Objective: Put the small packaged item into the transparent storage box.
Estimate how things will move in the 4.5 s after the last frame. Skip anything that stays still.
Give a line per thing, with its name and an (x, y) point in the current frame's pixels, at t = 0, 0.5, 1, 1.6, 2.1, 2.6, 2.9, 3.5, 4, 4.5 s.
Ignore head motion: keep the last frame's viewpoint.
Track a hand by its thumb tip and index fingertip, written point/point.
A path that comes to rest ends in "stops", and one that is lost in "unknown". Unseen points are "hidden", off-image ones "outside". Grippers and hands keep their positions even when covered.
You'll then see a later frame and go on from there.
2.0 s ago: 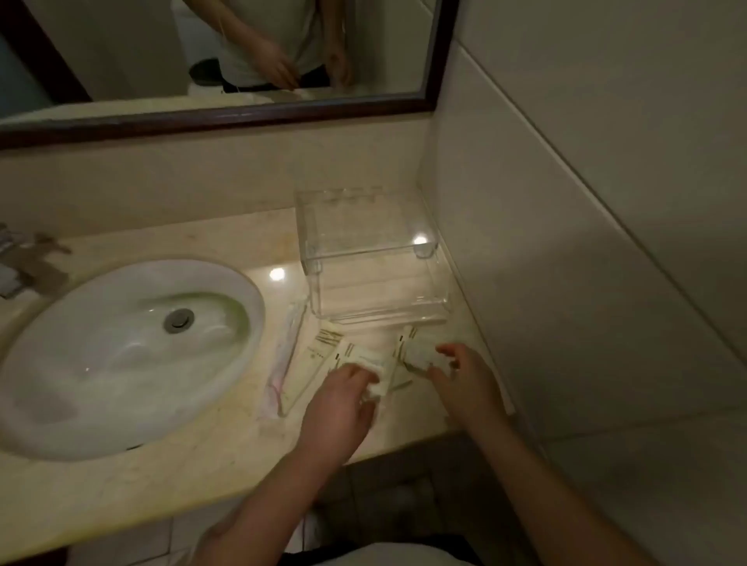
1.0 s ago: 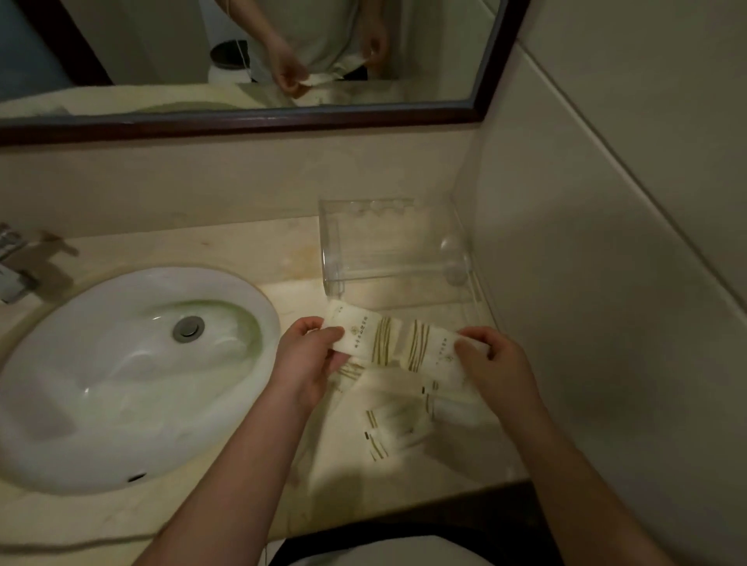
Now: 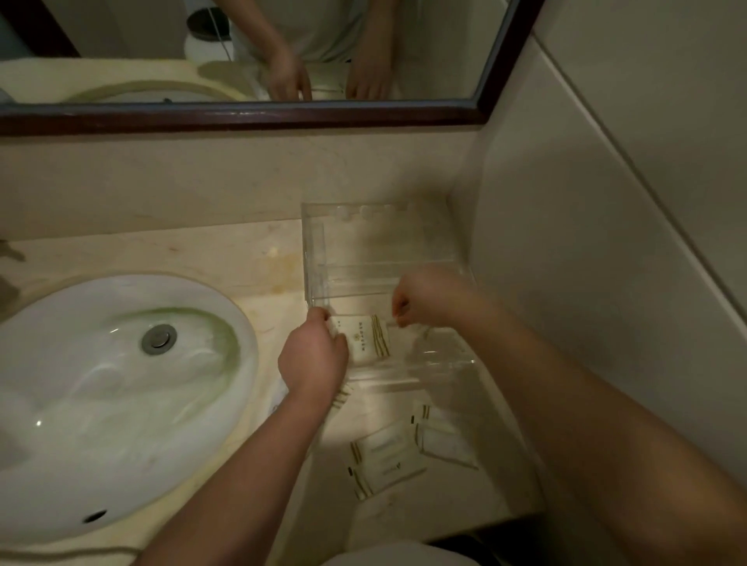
small white striped sachet: (361, 338) (375, 328) (363, 338) (362, 294) stops
small white striped sachet: (388, 459) (388, 459) (388, 459) (383, 438) (377, 416) (364, 372) (368, 364) (345, 337) (356, 336) (366, 337)
small white striped sachet: (446, 436) (446, 436) (446, 436) (439, 429) (457, 415) (457, 395) (451, 389) (450, 382) (470, 363) (456, 338)
left hand: (338, 332)/(327, 315) (388, 359)/(382, 329) (382, 372)/(377, 340) (405, 462)/(409, 404) (386, 431)/(401, 428) (349, 404)/(375, 391) (330, 409)/(377, 378) (329, 366)/(327, 336) (328, 354)/(343, 341) (341, 330)/(334, 345)
right hand: (399, 324)/(397, 318) (411, 341)/(410, 312) (421, 349)/(412, 326) (428, 438)/(442, 396) (451, 422)/(454, 420) (439, 400)/(447, 397) (442, 395)/(457, 381) (452, 387)/(460, 380) (460, 377)/(456, 360) (468, 345)/(475, 291)

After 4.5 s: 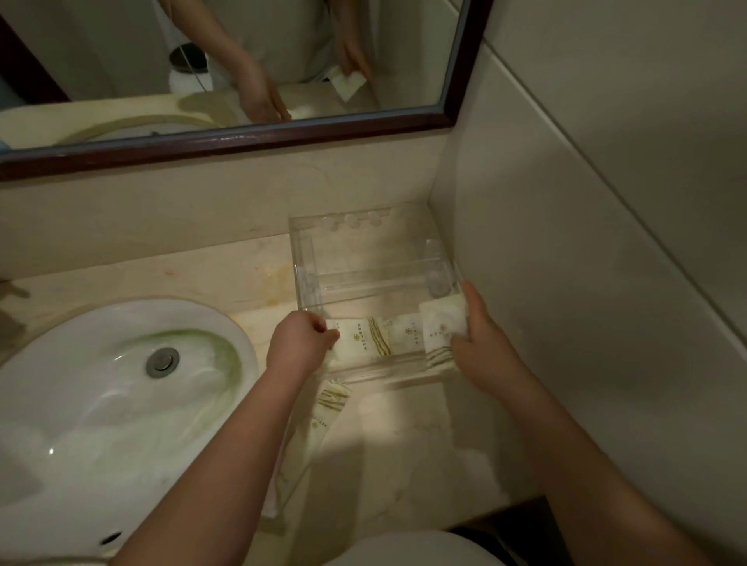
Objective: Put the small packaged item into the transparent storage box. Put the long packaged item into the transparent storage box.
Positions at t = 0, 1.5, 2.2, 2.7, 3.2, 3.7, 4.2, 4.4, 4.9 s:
small white striped sachet: (405, 331) (405, 331) (405, 331) (396, 299) (401, 295) stops
small white striped sachet: (444, 330) (411, 334) (403, 335) (396, 333) (399, 323) (398, 329) stops
long white toothbrush packet: (273, 496) (273, 496) (273, 496) (273, 496) (273, 496) (273, 496) (273, 382) (259, 436) (217, 447)
left hand: (333, 334)/(328, 349) (387, 356)/(369, 333) (379, 349)/(358, 330) (382, 347)/(359, 324) (433, 373)/(416, 358) (417, 369)/(400, 340) (281, 382)/(271, 367) (302, 417)/(277, 406) (282, 404)/(261, 423)
right hand: (456, 336)/(457, 283) (428, 332)/(440, 310) (419, 328)/(420, 325) (406, 315)/(401, 306) (416, 311)/(408, 301) (412, 329)/(404, 312) (349, 384)/(341, 374) (324, 424)/(306, 404) (342, 442)/(339, 429)

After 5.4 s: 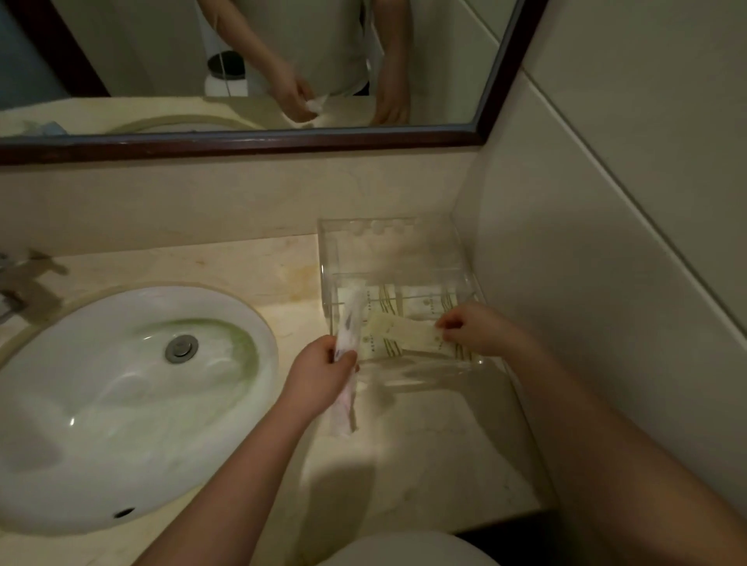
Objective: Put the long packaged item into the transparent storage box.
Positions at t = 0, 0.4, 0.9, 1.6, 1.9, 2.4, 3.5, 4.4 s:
long cream striped packet: (409, 334) (397, 352) stops
long white toothbrush packet: (347, 356) (351, 348) (362, 339) (401, 320) (400, 316) (416, 317) (405, 310) (394, 289)
left hand: (352, 353)/(355, 360) (349, 346)/(351, 352) (360, 338)/(355, 338) (359, 314)/(366, 319) (352, 318)/(351, 322) (377, 343)/(378, 347) (361, 310)/(355, 311) (368, 315)/(359, 308)
right hand: (445, 334)/(436, 327) (422, 338)/(415, 335) (421, 332)/(421, 328) (434, 337)/(431, 340) (442, 325)/(438, 322) (454, 295)/(448, 301) (447, 324)/(448, 314) (444, 302)/(445, 302)

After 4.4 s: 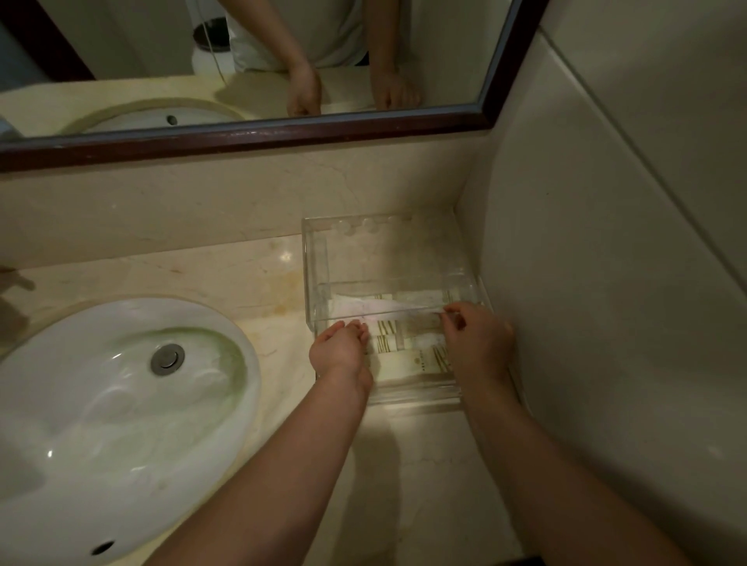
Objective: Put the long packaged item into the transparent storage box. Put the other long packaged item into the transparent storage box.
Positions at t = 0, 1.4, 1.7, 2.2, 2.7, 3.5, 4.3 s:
long pink toothbrush packet: hidden outside outside outside outside (314, 528) (383, 430)
long cream striped packet: hidden outside outside outside outside (77, 438) (309, 306)
left hand: (359, 331)/(349, 321) outside outside outside outside (80, 511)/(97, 496) (325, 368)/(335, 379)
right hand: (445, 315)/(446, 314) outside outside outside outside (317, 479)/(306, 463) (351, 418)/(350, 420)

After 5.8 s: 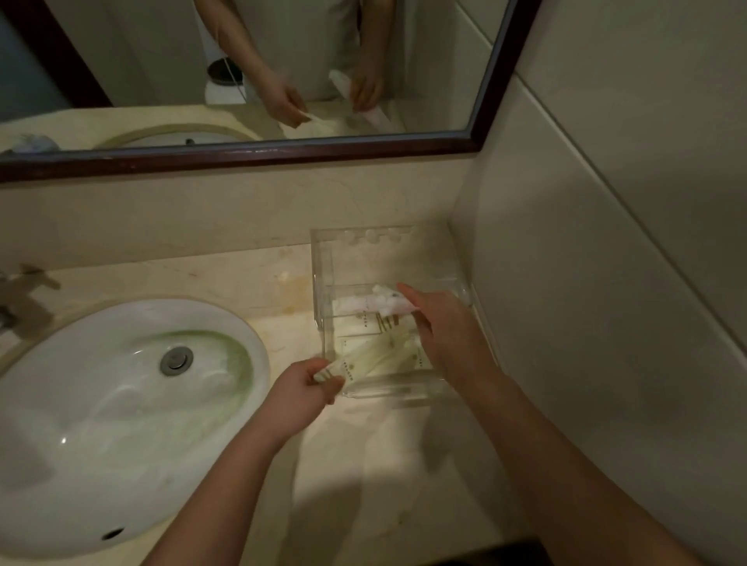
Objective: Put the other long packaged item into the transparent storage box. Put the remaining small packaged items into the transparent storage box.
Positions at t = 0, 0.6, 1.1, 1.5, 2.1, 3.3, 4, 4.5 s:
long pink toothbrush packet: (399, 302) (374, 320) (376, 326) (392, 323) stops
long cream striped packet: (368, 355) (375, 361) (366, 354) (421, 334) (401, 359) (396, 356) (425, 347) (425, 347)
left hand: (338, 378)/(343, 385) (338, 367)/(341, 370) (349, 339)/(349, 348) (400, 351)/(396, 352) (361, 352)/(363, 350) (367, 368)/(353, 329) (246, 382)/(242, 352) outside
right hand: (418, 313)/(402, 285) (387, 319)/(378, 321) (378, 335)/(372, 323) (442, 324)/(439, 317) (440, 350)/(444, 350) (427, 356)/(430, 321) (285, 382)/(294, 340) outside

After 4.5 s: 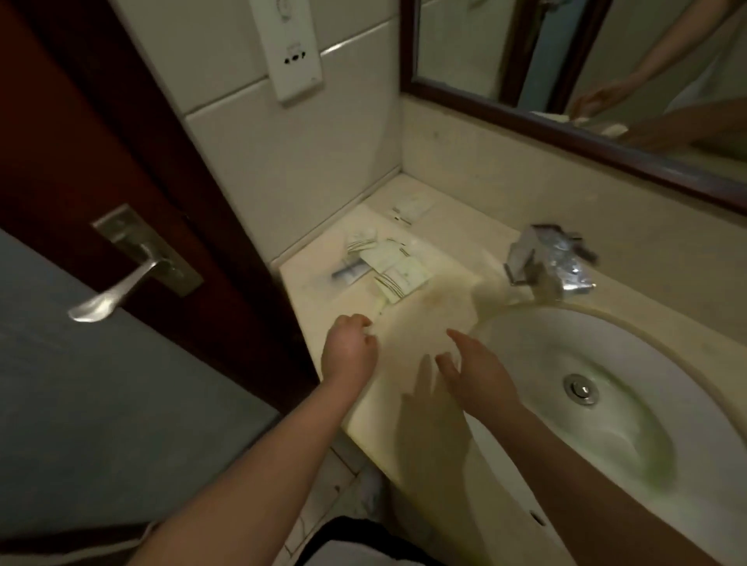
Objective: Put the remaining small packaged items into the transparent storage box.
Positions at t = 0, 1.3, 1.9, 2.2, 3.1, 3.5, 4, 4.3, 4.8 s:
slim cream striped carton: (376, 310) (334, 307) (536, 373) outside outside outside outside outside outside
dark item in frosted packet: (348, 272) (329, 255) (619, 406) outside outside outside outside outside outside
left hand: (369, 339)/(367, 325) (313, 319)/(324, 317) (512, 394)/(523, 390) outside outside outside outside outside outside
right hand: (439, 355)/(450, 329) (331, 258)/(329, 248) (595, 375)/(593, 374) outside outside outside outside outside outside

